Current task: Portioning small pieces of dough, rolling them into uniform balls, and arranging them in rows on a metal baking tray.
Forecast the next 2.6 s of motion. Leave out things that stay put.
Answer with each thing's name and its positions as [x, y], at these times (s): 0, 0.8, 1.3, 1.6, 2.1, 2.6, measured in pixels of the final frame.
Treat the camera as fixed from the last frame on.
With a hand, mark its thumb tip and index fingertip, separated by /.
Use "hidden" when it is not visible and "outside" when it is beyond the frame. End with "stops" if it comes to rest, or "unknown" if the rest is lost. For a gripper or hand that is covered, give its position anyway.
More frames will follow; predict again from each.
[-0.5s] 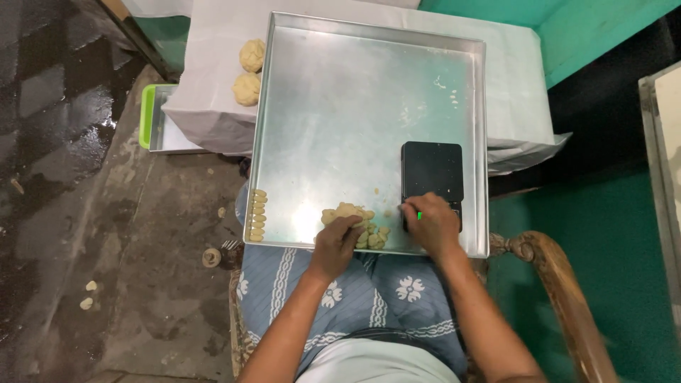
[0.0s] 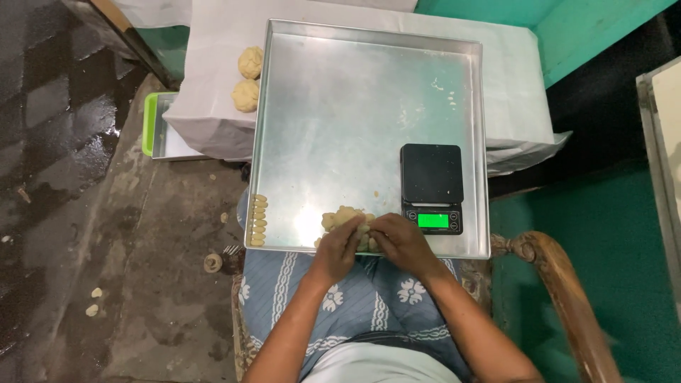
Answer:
small round dough piece: [364, 228] [434, 182] stops
right hand: [371, 234]/[366, 228] [438, 193]/[439, 184] [392, 242]/[391, 238] [391, 240]/[392, 238] [423, 207]/[427, 211] [430, 186]/[438, 184]

